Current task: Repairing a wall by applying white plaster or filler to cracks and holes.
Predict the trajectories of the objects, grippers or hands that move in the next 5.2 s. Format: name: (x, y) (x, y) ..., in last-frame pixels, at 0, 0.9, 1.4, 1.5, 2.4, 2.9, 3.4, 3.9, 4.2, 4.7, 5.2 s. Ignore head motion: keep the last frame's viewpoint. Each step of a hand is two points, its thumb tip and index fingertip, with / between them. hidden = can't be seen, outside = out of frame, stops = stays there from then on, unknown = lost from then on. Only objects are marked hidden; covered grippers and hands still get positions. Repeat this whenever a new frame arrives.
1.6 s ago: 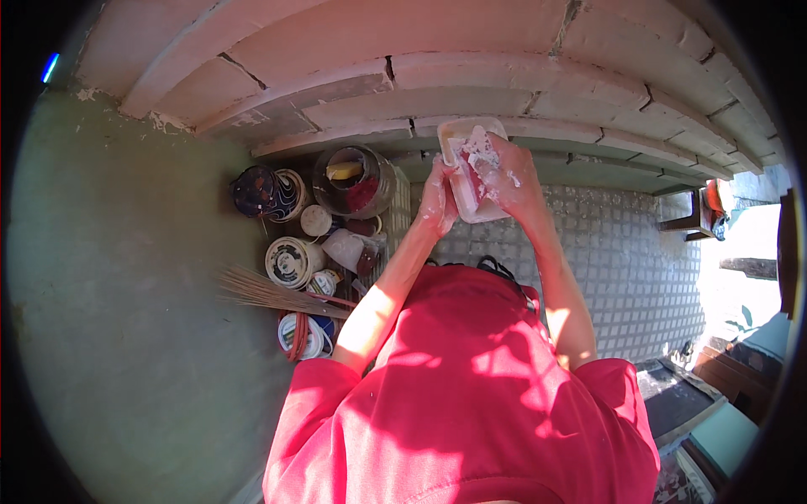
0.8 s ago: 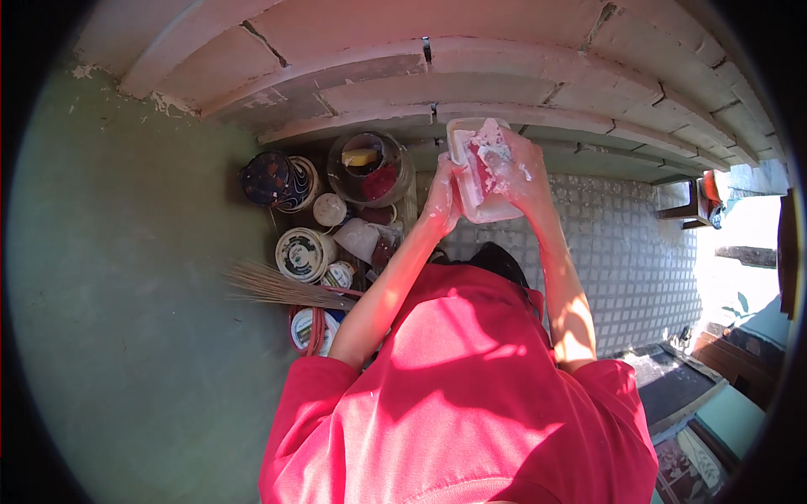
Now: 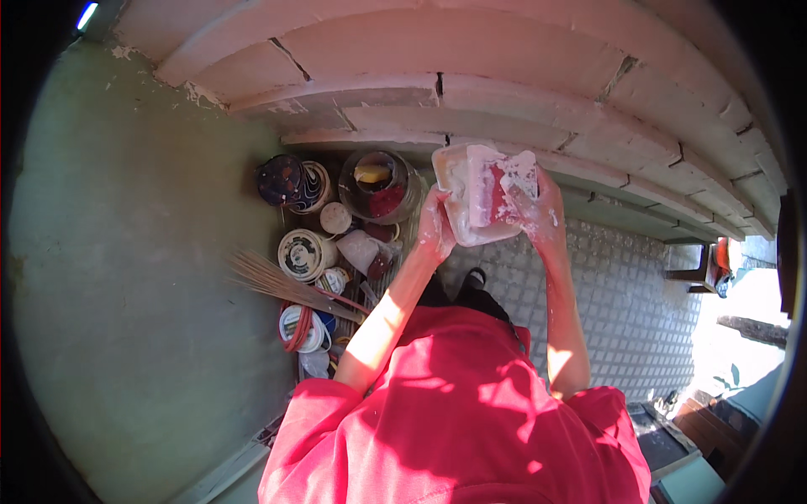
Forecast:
white plastic tub of plaster: (473, 197) (376, 127) (345, 110) (343, 104) (325, 153) (339, 147) (331, 148) (332, 153) (325, 153) (316, 167) (314, 170)
red plaster-covered scraper: (501, 186) (399, 112) (368, 53) (385, 23) (378, 7) (275, 23) (321, 6) (347, 0) (317, 11) (264, 35) (273, 27)
left hand: (445, 188)/(461, 178) (346, 128)/(364, 119) (311, 118)/(333, 105) (308, 113)/(329, 99) (294, 164)/(310, 149) (310, 151)/(326, 138) (304, 156)/(318, 142) (302, 160)/(318, 148) (295, 163)/(312, 149) (294, 173)/(307, 160) (293, 179)/(307, 166)
right hand: (509, 185)/(512, 168) (412, 131)/(414, 108) (374, 72)/(381, 55) (387, 51)/(396, 31) (362, 47)/(376, 6) (289, 55)/(281, 13) (317, 49)/(318, 1) (341, 47)/outside (319, 59)/(320, 8) (269, 74)/(261, 30) (273, 65)/(269, 25)

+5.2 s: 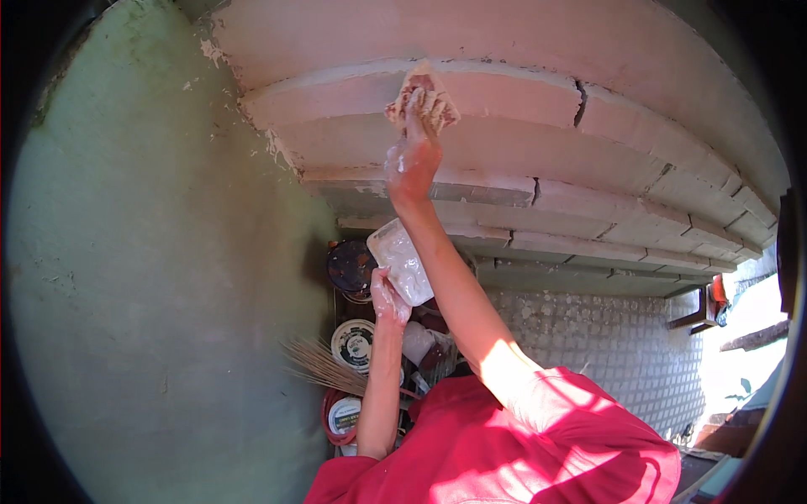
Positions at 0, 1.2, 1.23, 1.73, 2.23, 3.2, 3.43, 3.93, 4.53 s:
white plastic tub of plaster: (406, 260) (392, 261) (391, 261) (390, 265) (411, 249) (428, 258) (432, 252) (410, 246) (378, 241)
red plaster-covered scraper: (422, 100) (331, 109) (348, 110) (308, 114) (448, 216) (429, 250) (428, 249) (432, 198) (382, 102)
left hand: (385, 267)/(395, 254) (362, 272)/(370, 261) (361, 271)/(370, 260) (360, 275)/(369, 262) (382, 258)/(394, 244) (394, 256)/(411, 244) (396, 249)/(413, 238) (375, 242)/(393, 231) (352, 238)/(368, 227)
right hand: (413, 142)/(419, 97) (330, 143)/(338, 96) (340, 143)/(350, 96) (318, 145)/(318, 103) (455, 206)/(453, 206) (435, 240)/(434, 234) (427, 240)/(422, 228) (449, 198)/(443, 189) (362, 127)/(375, 99)

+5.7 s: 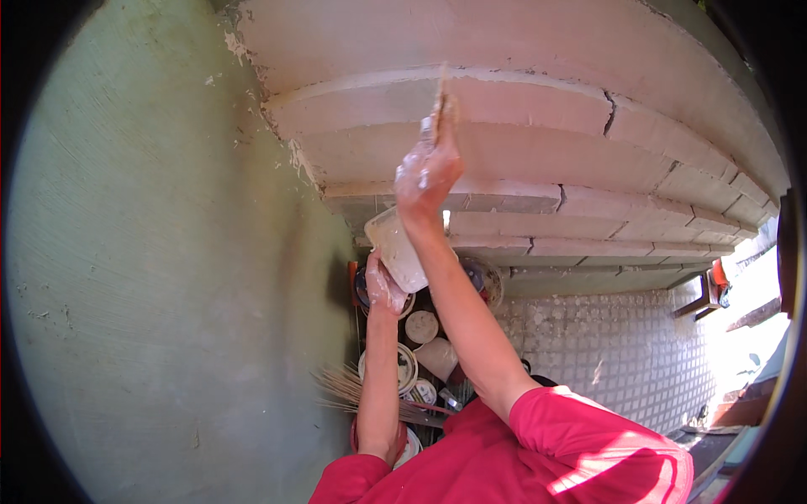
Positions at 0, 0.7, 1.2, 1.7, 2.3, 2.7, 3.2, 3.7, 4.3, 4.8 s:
white plastic tub of plaster: (403, 247) (401, 261) (406, 264) (429, 262) (509, 271) (545, 266) (584, 265) (612, 261) (625, 265) (622, 256)
red plaster-covered scraper: (444, 103) (462, 119) (470, 117) (453, 196) (530, 266) (564, 261) (597, 259) (634, 253) (627, 260) (636, 247)
left hand: (376, 248)/(391, 236) (373, 265)/(386, 252) (380, 266)/(391, 253) (394, 264)/(409, 252) (483, 265)/(497, 255) (521, 258)/(534, 252) (567, 253)/(573, 250) (602, 250)/(604, 246) (613, 251)/(613, 249) (607, 242)/(609, 240)
right hand: (420, 143)/(441, 99) (422, 152)/(452, 114) (440, 157)/(465, 107) (453, 200)/(447, 201) (544, 260)/(539, 232) (576, 258)/(574, 233) (608, 258)/(606, 235) (636, 252)/(637, 233) (636, 258)/(636, 239) (652, 249)/(647, 231)

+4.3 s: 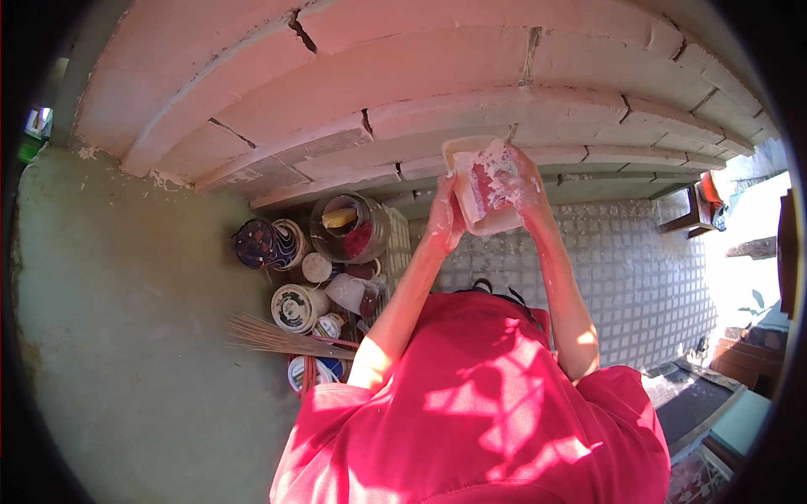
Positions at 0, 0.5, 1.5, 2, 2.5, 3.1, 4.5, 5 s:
white plastic tub of plaster: (482, 185) (467, 176) (448, 127) (450, 129) (453, 134) (450, 135) (405, 167) (391, 167)
red plaster-covered scraper: (487, 179) (487, 162) (474, 91) (474, 86) (480, 87) (481, 89) (340, 36) (484, 31)
left hand: (450, 171)/(464, 167) (429, 163)/(450, 158) (403, 110)/(423, 103) (405, 113)/(427, 107) (407, 117)/(431, 114) (407, 120)/(431, 116) (358, 162)/(380, 154) (351, 163)/(374, 153)
right hand: (499, 175)/(503, 149) (509, 162)/(514, 136) (490, 96)/(497, 73) (493, 94)/(497, 76) (497, 95)/(501, 80) (500, 101)/(504, 83) (326, 63)/(338, 37) (459, 40)/(468, 22)

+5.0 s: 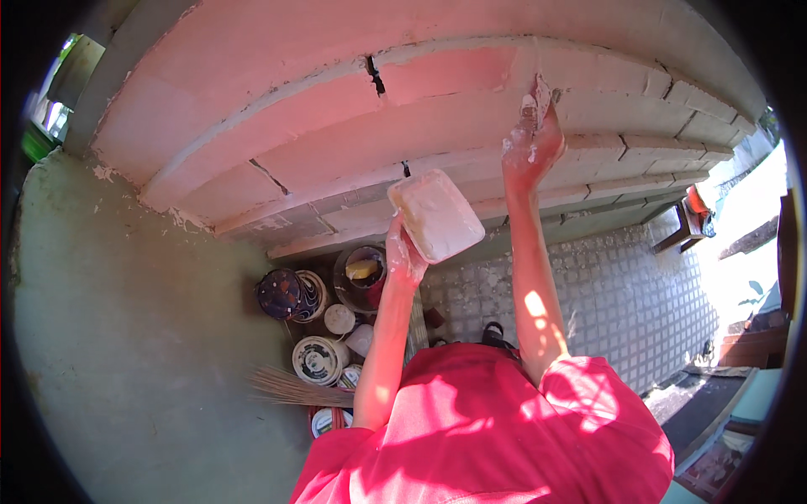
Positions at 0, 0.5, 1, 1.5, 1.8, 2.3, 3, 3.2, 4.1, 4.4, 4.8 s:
white plastic tub of plaster: (436, 215) (433, 221) (439, 221) (432, 217) (426, 193) (453, 191) (452, 185) (451, 184) (461, 172) (474, 178) (478, 177)
red plaster-covered scraper: (538, 96) (457, 98) (417, 89) (441, 69) (440, 108) (411, 92) (424, 85) (558, 77) (496, 83) (586, 72) (562, 85)
left hand: (400, 211)/(418, 201) (397, 220)/(411, 207) (404, 220)/(420, 208) (403, 212)/(417, 200) (404, 196)/(413, 181) (422, 201)/(427, 185) unknown
right hand: (521, 103)/(523, 86) (467, 138)/(470, 105) (421, 132)/(419, 101) (434, 109)/(436, 81) (454, 124)/(455, 93) (418, 134)/(414, 106) (455, 112)/(452, 82) (543, 96)/(544, 76) (503, 111)/(506, 84) (573, 103)/(576, 76) (562, 108)/(564, 87)

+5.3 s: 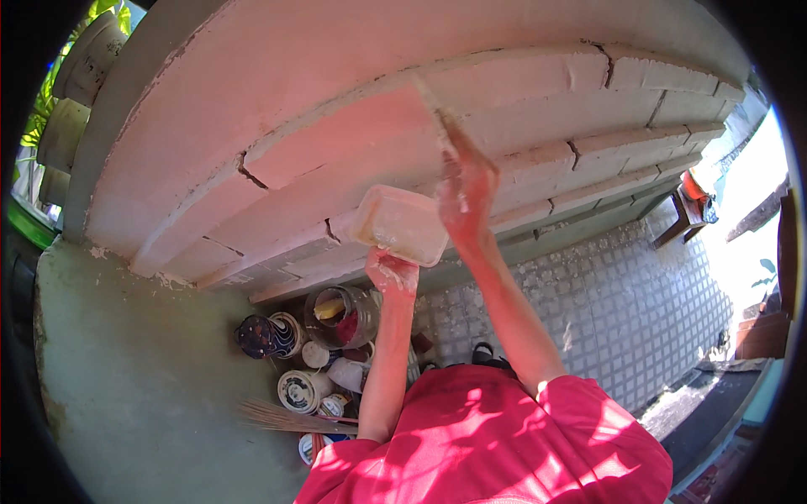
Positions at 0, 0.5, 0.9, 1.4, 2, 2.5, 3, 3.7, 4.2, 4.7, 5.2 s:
white plastic tub of plaster: (401, 224) (410, 224) (418, 223) (433, 219) (441, 237) (450, 255) (464, 263) (515, 231) (528, 180) (520, 185) hidden
red plaster-covered scraper: (435, 111) (424, 118) (461, 95) (487, 98) (482, 219) (451, 254) (469, 263) (541, 215) (578, 91) (583, 79) (507, 73)
left hand: (383, 247)/(384, 224) (392, 246)/(392, 220) (400, 245)/(398, 216) (413, 237)/(411, 211) (404, 236)/(422, 220) (408, 244)/(443, 232) (421, 245)/(455, 239) (471, 213)/(501, 207) (480, 162)/(506, 157) (479, 169)/(502, 165) unknown
right hand: (458, 153)/(452, 114) (436, 154)/(439, 120) (468, 139)/(471, 101) (485, 134)/(489, 106) (492, 219)/(482, 215) (462, 243)/(461, 223) (473, 250)/(475, 232) (562, 208)/(561, 185) (587, 110)/(593, 91) (587, 99)/(598, 85) (490, 107)/(497, 78)

